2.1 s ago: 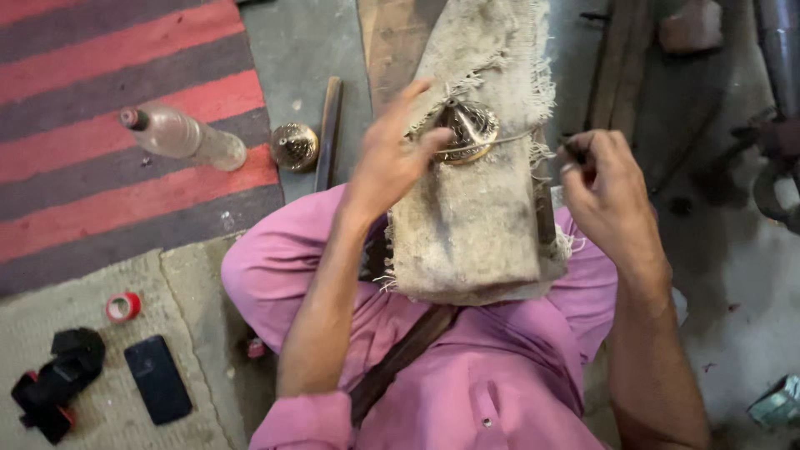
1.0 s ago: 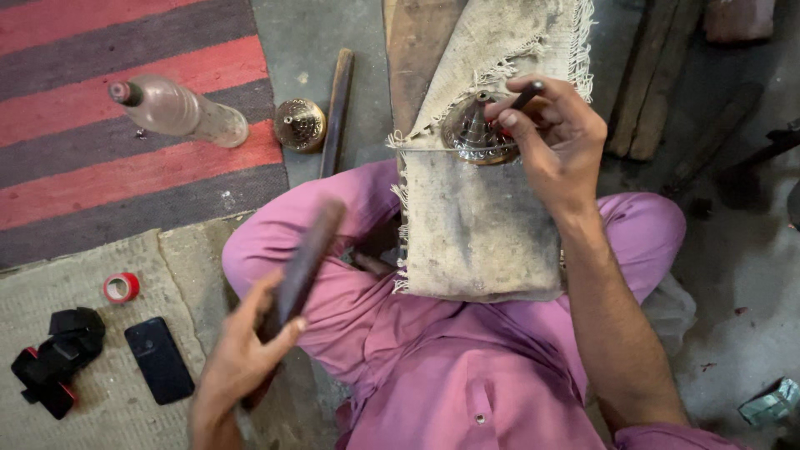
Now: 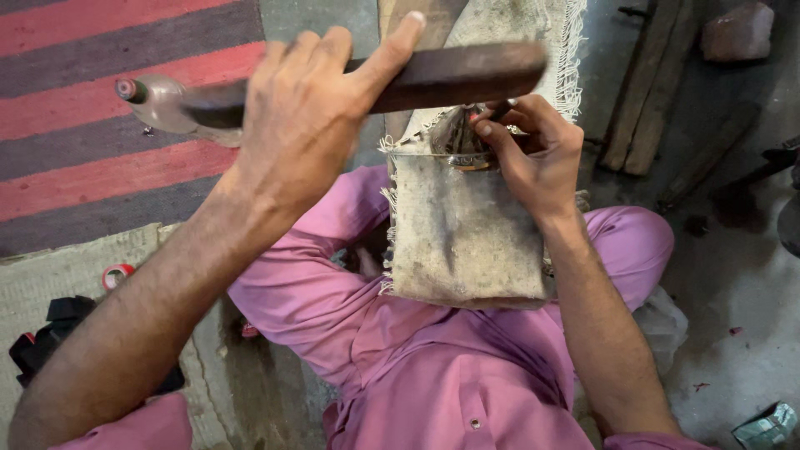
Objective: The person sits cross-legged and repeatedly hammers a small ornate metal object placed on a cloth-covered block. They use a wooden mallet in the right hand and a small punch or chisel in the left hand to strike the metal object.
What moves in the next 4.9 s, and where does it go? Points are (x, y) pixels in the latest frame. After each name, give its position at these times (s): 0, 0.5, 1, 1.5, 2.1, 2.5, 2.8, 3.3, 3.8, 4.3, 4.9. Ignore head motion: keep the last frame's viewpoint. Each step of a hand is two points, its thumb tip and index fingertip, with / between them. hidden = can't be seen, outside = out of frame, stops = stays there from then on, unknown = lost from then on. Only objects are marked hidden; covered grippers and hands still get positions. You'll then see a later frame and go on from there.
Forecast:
dark wooden mallet stick: (365, 85) (366, 95) (390, 86) (359, 66) (429, 41) (409, 33) (449, 43) outside (457, 5) outside outside
small metal chisel: (491, 119) (488, 120) (491, 119) (488, 113) (506, 100) (501, 105) (503, 100) (513, 93) (503, 100) (507, 97) (510, 93)
left hand: (364, 97)/(409, 20) (365, 84)/(412, 31) (361, 82)/(414, 27) (366, 73)/(426, 9) (381, 98)/outside (373, 52)/outside (374, 112)/(413, 21) (408, 69)/outside (390, 55)/outside (392, 67)/outside (387, 25)/outside
right hand: (478, 118)/(487, 97) (473, 117)/(481, 87) (477, 122)/(485, 98) (478, 114)/(482, 83) (494, 100)/(497, 78) (490, 107)/(493, 87) (497, 102)/(497, 66) (502, 99)/(506, 71) (494, 103)/(499, 80) (497, 104)/(499, 78) (505, 102)/(504, 75)

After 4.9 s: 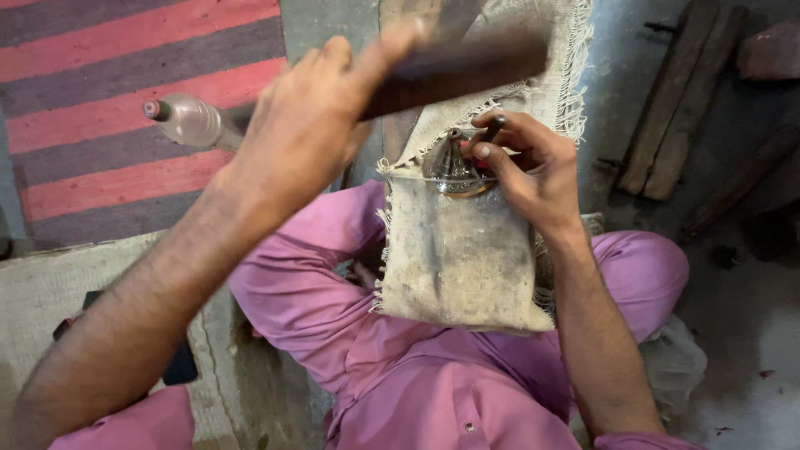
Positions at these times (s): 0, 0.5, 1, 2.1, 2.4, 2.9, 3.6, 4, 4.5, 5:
dark wooden mallet stick: (390, 85) (363, 81) (352, 89) (373, 94) (371, 84) (401, 73) (375, 68) (436, 39) (380, 53) (349, 127)
small metal chisel: (485, 139) (489, 134) (489, 131) (487, 136) (491, 129) (493, 127) (497, 120) (500, 113) (496, 117) (554, 101)
left hand: (349, 85)/(408, 42) (371, 84)/(433, 17) (357, 84)/(418, 32) (365, 97)/(420, 42) (366, 97)/(415, 39) (373, 85)/(424, 31) (360, 82)/(414, 27) (408, 86)/outside (379, 60)/outside (337, 164)/(359, 94)
right hand: (480, 148)/(479, 122) (483, 138)/(487, 117) (487, 135)/(483, 117) (484, 138)/(484, 117) (485, 137)/(485, 114) (489, 135)/(486, 112) (490, 129)/(486, 104) (495, 121)/(494, 100) (494, 125)/(490, 103) (564, 91)/(562, 78)

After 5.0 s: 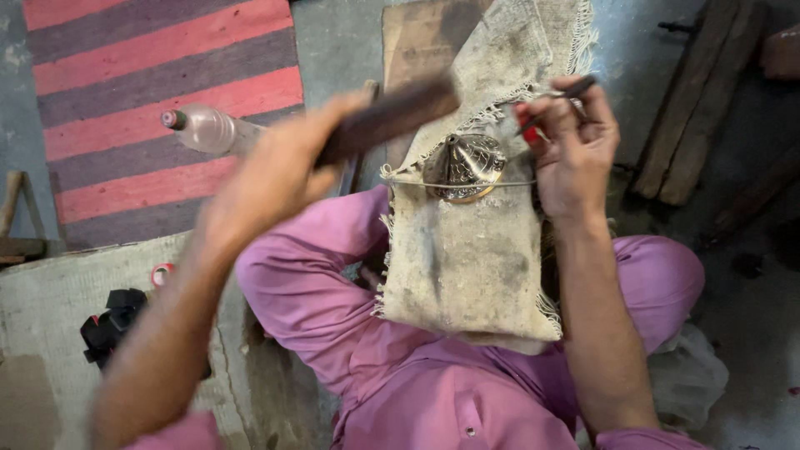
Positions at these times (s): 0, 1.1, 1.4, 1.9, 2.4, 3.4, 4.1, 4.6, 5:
dark wooden mallet stick: (344, 135) (318, 283) (318, 283) (309, 221) (297, 170) (273, 176) (295, 155) (298, 135) (313, 152)
small metal chisel: (548, 108) (530, 163) (449, 160) (449, 161) (447, 163) (444, 168) (456, 161) (457, 158) (470, 155)
left hand: (335, 171)/(355, 104) (443, 236)/(462, 149) (368, 241)/(354, 175) (345, 239)/(326, 187) (315, 162)/(337, 110) (316, 151)/(331, 106) (326, 149)/(344, 92) (322, 139)/(329, 84) (341, 169)/(334, 99)
right hand: (557, 98)/(556, 85) (525, 163)/(532, 140) (442, 165)/(442, 145) (441, 167)/(445, 147) (441, 167)/(446, 147) (442, 170)/(442, 147) (450, 162)/(452, 143) (452, 165)/(449, 144) (468, 159)/(466, 139)

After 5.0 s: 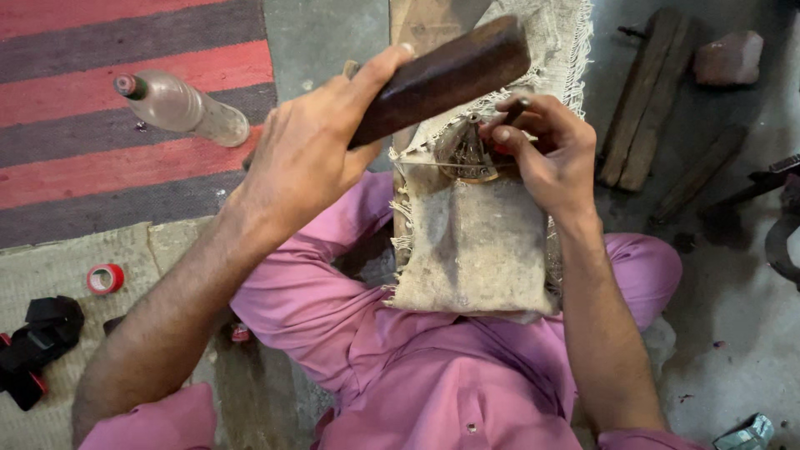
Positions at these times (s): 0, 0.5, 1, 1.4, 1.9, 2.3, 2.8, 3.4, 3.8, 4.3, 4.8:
dark wooden mallet stick: (388, 103) (438, 57) (379, 77) (377, 66) (428, 53) (443, 39) (395, 45) (378, 59) (415, 72) (406, 71) (427, 67)
left hand: (385, 133)/(398, 50) (406, 104)/(445, 2) (386, 74)/(454, 23) (385, 68)/(453, 15) (380, 61)/(456, 11) (402, 83)/outside (389, 57)/outside (371, 73)/(433, 8) (383, 109)/(427, 21) (383, 81)/(454, 6) (389, 94)/(448, 12)

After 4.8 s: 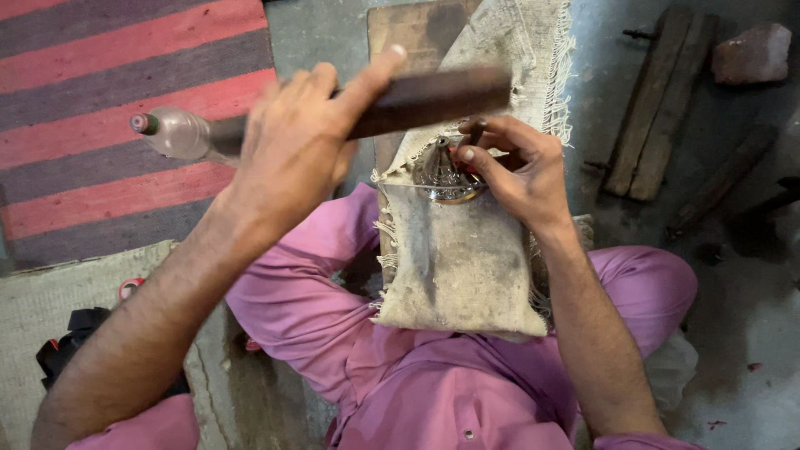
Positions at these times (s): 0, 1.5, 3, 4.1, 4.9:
dark wooden mallet stick: (360, 112) (386, 87) (331, 291) (325, 272) (285, 198)
small metal chisel: (471, 143) (480, 128) (539, 125) (451, 158) (451, 163)
left hand: (346, 131)/(388, 55) (375, 114)/(403, 26) (475, 203)/(424, 127) (354, 291)/(351, 245) (315, 163)/(351, 124)
right hand: (463, 153)/(465, 126) (476, 137)/(476, 116) (543, 102)/(546, 84) (448, 161)/(448, 142) (442, 162)/(450, 140)

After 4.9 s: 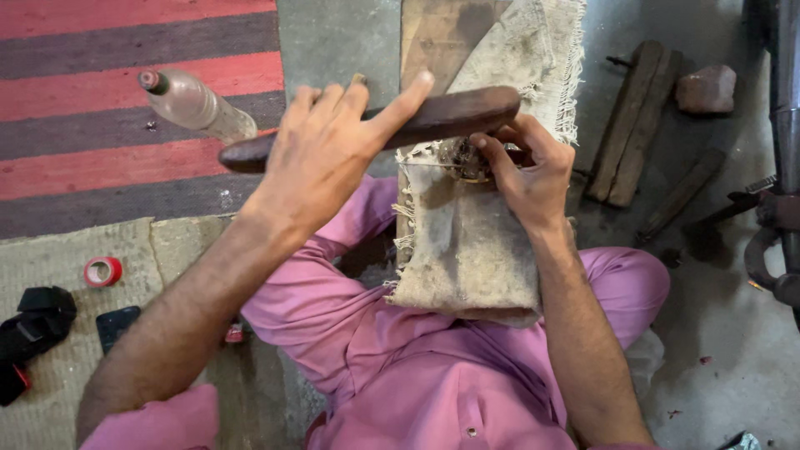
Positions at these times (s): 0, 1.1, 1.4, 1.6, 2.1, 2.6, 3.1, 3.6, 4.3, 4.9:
dark wooden mallet stick: (372, 130) (407, 96) (372, 91) (375, 94) (433, 66) (415, 89) (409, 91) (434, 77) (407, 72) (455, 50)
small metal chisel: (490, 138) (491, 132) (493, 133) (496, 131) (498, 129) (499, 128) (497, 130) (498, 128) (499, 128) (503, 123)
left hand: (368, 120)/(428, 73) (383, 119)/(431, 41) (373, 79)/(437, 40) (366, 87)/(440, 42) (385, 90)/(448, 18) (389, 126)/(430, 36) (385, 91)/(461, 42) (399, 120)/(442, 35) (377, 66)/(462, 24) (398, 93)/(469, 4)
right hand: (480, 136)/(492, 115) (485, 134)/(490, 111) (486, 135)/(492, 110) (489, 133)/(490, 111) (489, 132)/(493, 112) (493, 134)/(496, 113) (489, 137)/(495, 110) (488, 136)/(494, 111) (495, 136)/(496, 106) (498, 130)/(499, 110)

